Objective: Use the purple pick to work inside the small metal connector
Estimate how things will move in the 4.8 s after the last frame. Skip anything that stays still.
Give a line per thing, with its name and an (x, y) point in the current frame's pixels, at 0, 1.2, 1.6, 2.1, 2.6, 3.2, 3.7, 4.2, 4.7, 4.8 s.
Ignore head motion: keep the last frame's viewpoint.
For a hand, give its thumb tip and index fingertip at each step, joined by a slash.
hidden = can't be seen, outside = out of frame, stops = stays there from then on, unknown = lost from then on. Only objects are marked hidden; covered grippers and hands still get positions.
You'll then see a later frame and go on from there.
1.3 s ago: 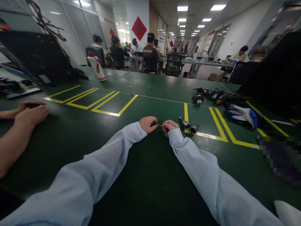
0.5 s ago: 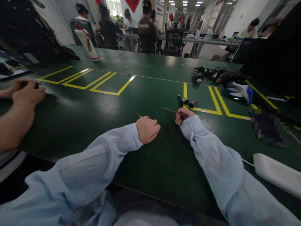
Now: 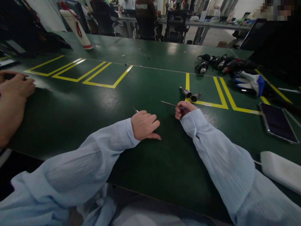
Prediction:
purple-handled pick: (178, 106) (177, 108) (173, 120) (175, 122) (174, 122) stops
small metal connector: (139, 115) hidden (145, 115) (144, 115) (142, 115) (142, 117) stops
left hand: (162, 139)/(154, 125) (149, 116)/(153, 117) (146, 111)/(151, 113) (148, 115)/(150, 114) (145, 115)/(146, 113) (152, 122)/(149, 117) (154, 126)/(150, 117) (155, 126)/(151, 118) (149, 116)/(151, 115) (149, 116)/(151, 116)
right hand: (178, 105)/(179, 105) (177, 105)/(176, 107) (176, 106)/(176, 119) (175, 107)/(177, 121) (173, 108)/(174, 122) stops

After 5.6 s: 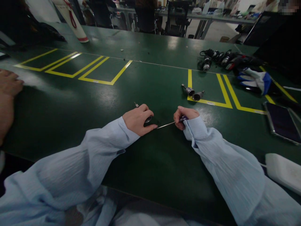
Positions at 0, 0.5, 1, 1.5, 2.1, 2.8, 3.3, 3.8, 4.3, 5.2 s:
purple-handled pick: (175, 122) (176, 122) (176, 121) (177, 120) (178, 123) (170, 119) (169, 123) (166, 125) (161, 125) (162, 127)
small metal connector: (146, 118) (145, 117) (146, 118) (147, 118) (144, 116) (150, 112) (149, 112) (149, 111) (148, 110) (146, 109)
left hand: (156, 127)/(152, 117) (152, 118)/(153, 116) (156, 123)/(152, 116) (155, 121)/(152, 117) (149, 117)/(149, 113) (152, 114)/(154, 107) (150, 114)/(153, 107) (151, 115)/(153, 106) (152, 112)/(151, 104) (148, 113)/(149, 106)
right hand: (176, 107)/(177, 121) (176, 107)/(177, 120) (177, 107)/(177, 118) (180, 103)/(179, 117) (176, 108)/(175, 124) (172, 115)/(170, 122) (169, 120)/(166, 126) (164, 126)/(160, 129) (159, 129)/(156, 129) (160, 130)/(156, 130)

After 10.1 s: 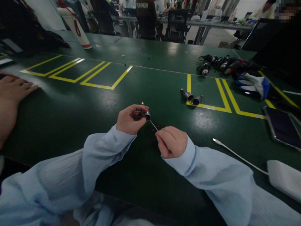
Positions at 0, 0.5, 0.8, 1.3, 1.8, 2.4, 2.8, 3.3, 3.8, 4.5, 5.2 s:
purple-handled pick: (159, 134) (160, 134) (159, 134) (159, 134) (159, 134) (173, 129) (171, 131) (175, 127) (168, 123) (165, 126) (163, 130)
right hand: (159, 137)/(155, 138) (159, 138)/(155, 139) (159, 138)/(155, 139) (159, 138)/(156, 141) (159, 138)/(156, 140) (173, 116)/(173, 130) (170, 119)/(169, 133) (170, 116)/(173, 130) (170, 121)/(169, 127) (163, 129)/(160, 132) (162, 132)/(158, 135)

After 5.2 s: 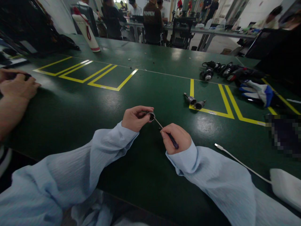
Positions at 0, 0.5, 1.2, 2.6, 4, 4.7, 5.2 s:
purple-handled pick: (166, 131) (164, 133) (162, 133) (180, 129) (173, 122) (166, 129) (167, 130)
small metal connector: (150, 116) (149, 117) (149, 116) (147, 105) (152, 114) (149, 116) (149, 116)
left hand: (153, 116)/(154, 112) (152, 117)/(153, 113) (152, 117)/(153, 113) (147, 107)/(146, 100) (154, 118)/(154, 108) (152, 115)/(154, 109) (152, 115)/(154, 108)
right hand: (165, 133)/(161, 136) (163, 135)/(158, 138) (160, 136)/(157, 138) (178, 116)/(177, 131) (173, 113)/(169, 124) (162, 125)/(160, 134) (162, 127)/(160, 134)

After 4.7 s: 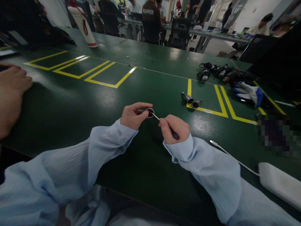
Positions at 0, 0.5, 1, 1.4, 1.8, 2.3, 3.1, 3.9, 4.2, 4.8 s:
purple-handled pick: (166, 125) (166, 126) (164, 127) (165, 127) (169, 124) (178, 111) (170, 118) (165, 121) stops
small metal connector: (149, 113) (148, 113) (148, 113) (148, 113) (138, 103) (142, 107) (149, 115) (146, 118) stops
left hand: (151, 112)/(153, 106) (152, 112)/(154, 106) (150, 112)/(153, 106) (151, 112)/(154, 107) (139, 101)/(140, 96) unknown
right hand: (162, 121)/(159, 130) (162, 122)/(159, 130) (160, 125)/(158, 131) (160, 124)/(158, 131) (166, 121)/(164, 127) (173, 110)/(173, 108) (177, 105)/(174, 118) (164, 113)/(163, 122) (167, 113)/(165, 122) (168, 112)/(166, 123)

